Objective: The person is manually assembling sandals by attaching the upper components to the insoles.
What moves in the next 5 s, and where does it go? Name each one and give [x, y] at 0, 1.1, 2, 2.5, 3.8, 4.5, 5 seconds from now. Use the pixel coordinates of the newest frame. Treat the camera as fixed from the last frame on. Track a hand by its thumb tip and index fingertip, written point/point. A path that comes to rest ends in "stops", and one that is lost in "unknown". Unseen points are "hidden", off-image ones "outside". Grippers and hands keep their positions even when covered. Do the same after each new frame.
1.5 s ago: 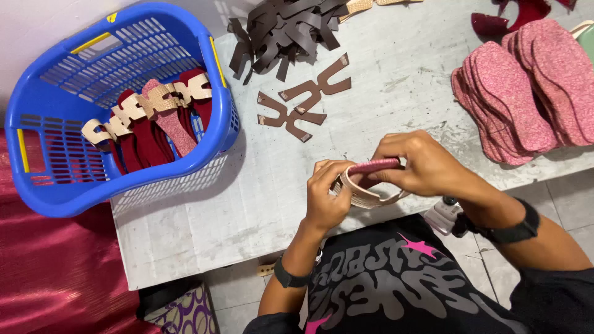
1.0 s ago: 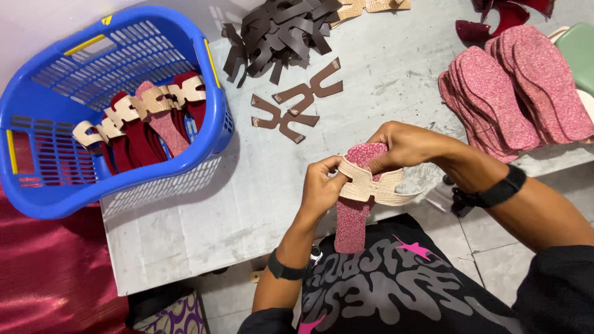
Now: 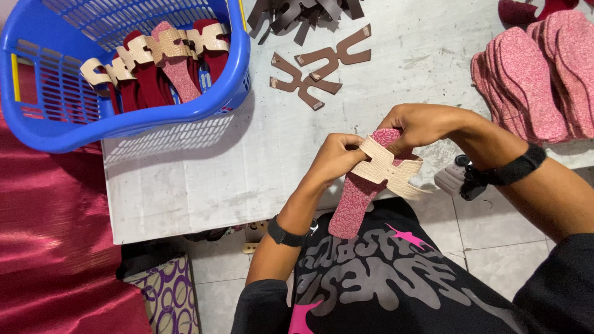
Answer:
pink sandal with cream H-shaped strap: [366, 181] [372, 173] [355, 177] [363, 176] [447, 117] [446, 126] [465, 134]
left hand: [369, 152]/[373, 149] [351, 164]/[352, 146] [344, 165]/[349, 161] [352, 164]/[358, 160] [443, 102]/[442, 105] [427, 112]/[436, 101] [445, 71]/[447, 98]
right hand: [389, 155]/[380, 155] [398, 151]/[389, 150] [376, 158]/[373, 157] [387, 159]/[384, 154] [475, 109]/[461, 97] [478, 99]/[460, 93] [492, 106]/[444, 75]

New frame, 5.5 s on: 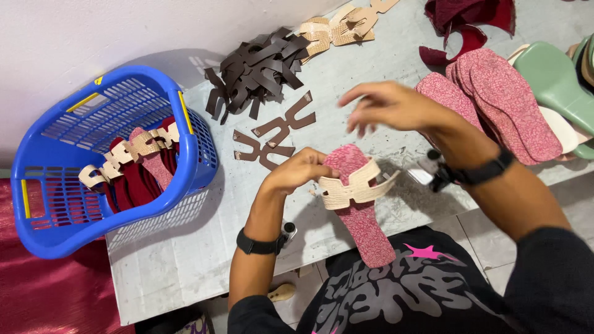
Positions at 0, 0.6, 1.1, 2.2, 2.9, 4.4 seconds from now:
pink sandal with cream H-shaped strap: [358, 204] [352, 175] [364, 179] [386, 199] [390, 201] [391, 201]
left hand: [336, 174]/[341, 176] [313, 155]/[320, 157] [321, 160]/[330, 161] [355, 187]/[359, 184] stops
right hand: [354, 118]/[341, 106] [356, 167]/[351, 137] [364, 164]/[356, 146] [381, 186]/[374, 182] [379, 187]/[379, 189] [384, 193]/[381, 197]

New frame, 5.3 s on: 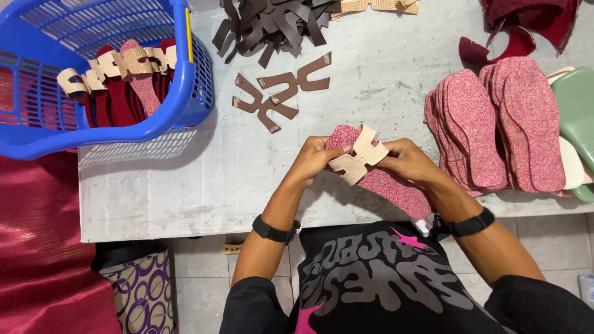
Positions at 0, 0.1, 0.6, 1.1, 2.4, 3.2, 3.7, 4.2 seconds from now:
pink sandal with cream H-shaped strap: [376, 170] [376, 166] [377, 157] [380, 158] [399, 171] [403, 176] [398, 176] [396, 180]
left hand: [348, 147]/[351, 146] [348, 145]/[351, 144] [354, 137]/[355, 129] [355, 136]/[358, 132] [371, 149]/[372, 140] [375, 159]/[377, 151] [371, 160]/[371, 152] [367, 172]/[368, 161]
right hand: [371, 162]/[364, 158] [371, 157]/[363, 156] [363, 151]/[357, 145] [371, 157]/[366, 149] [390, 164]/[379, 146] [395, 169]/[384, 159] [390, 173]/[384, 172] [387, 177]/[384, 180]

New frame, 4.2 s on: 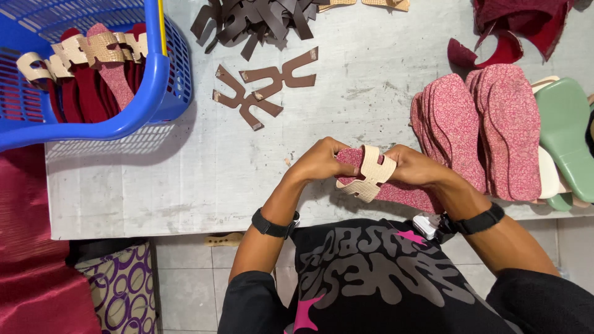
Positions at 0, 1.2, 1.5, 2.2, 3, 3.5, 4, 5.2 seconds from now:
pink sandal with cream H-shaped strap: [384, 182] [384, 178] [382, 180] [378, 173] [377, 180] [371, 187] [356, 192] [229, 193]
left hand: [356, 173]/[357, 162] [361, 160]/[362, 153] [358, 159]/[361, 153] [351, 154]/[353, 145] [347, 159]/[350, 152] [342, 167]/[344, 158] [327, 171]/[333, 162] [194, 176]/[200, 171]
right hand: [376, 178]/[373, 181] [372, 171]/[365, 172] [373, 178]/[363, 176] [368, 170]/[359, 167] [369, 177]/[360, 172] [367, 185]/[357, 179] [355, 190]/[345, 184] [244, 187]/[241, 182]

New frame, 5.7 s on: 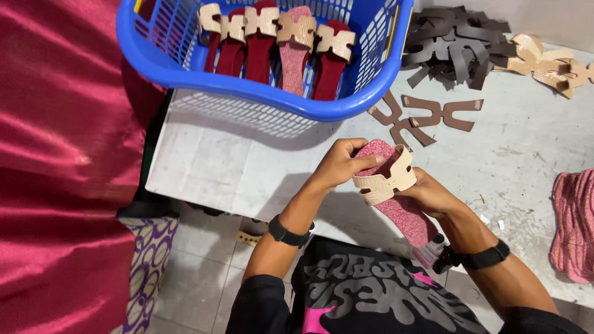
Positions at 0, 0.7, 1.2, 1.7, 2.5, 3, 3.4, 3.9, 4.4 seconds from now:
pink sandal with cream H-shaped strap: [394, 190] [345, 160] [308, 47] outside [342, 53] [334, 59] stops
pink speckled insole: [588, 223] [588, 223] [588, 223] [588, 223] [588, 223] [588, 223] [588, 223] [588, 223] [589, 252]
left hand: [380, 160]/[380, 157] [356, 135]/[349, 131] [267, 55]/[290, 55] [256, 84]/[268, 83] [253, 89]/[265, 91] [259, 91]/[271, 94] [315, 91]/[326, 95] [456, 148]/[460, 153] [533, 200]/[533, 205]
right hand: [392, 188]/[384, 184] [362, 121]/[350, 109] [355, 16]/[340, 12] outside [363, 21]/[369, 25] outside [430, 4]/outside [582, 219]/[577, 211] outside

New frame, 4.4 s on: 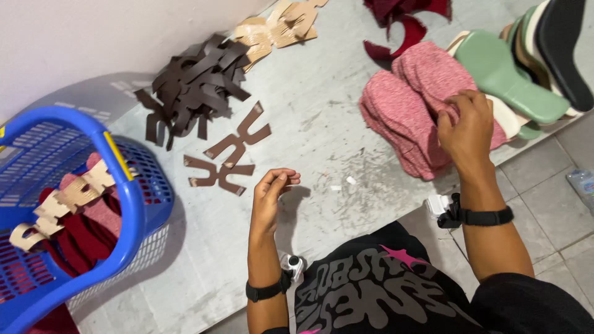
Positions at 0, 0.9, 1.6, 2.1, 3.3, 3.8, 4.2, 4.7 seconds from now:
pink speckled insole: [453, 91] [440, 97] [282, 166] [259, 140] [251, 146] [253, 151] [275, 184] [309, 216]
tan textured H-shaped strap: [301, 15] [301, 15] [301, 15] outside [320, 20] [300, 5] [305, 79] [319, 154]
left hand: [283, 175]/[292, 174] [352, 146]/[355, 137] [270, 152]/[270, 144] [253, 142]/[256, 136] [245, 153]/[247, 149] [254, 145]/[251, 135] [257, 153]/[259, 138] [306, 189]/[296, 172]
right hand: [441, 114]/[446, 107] [437, 120]/[454, 108] [304, 137]/[306, 136] outside [299, 25]/[299, 13] [275, 4]/outside [289, 65]/[295, 76] [310, 157]/[295, 138]

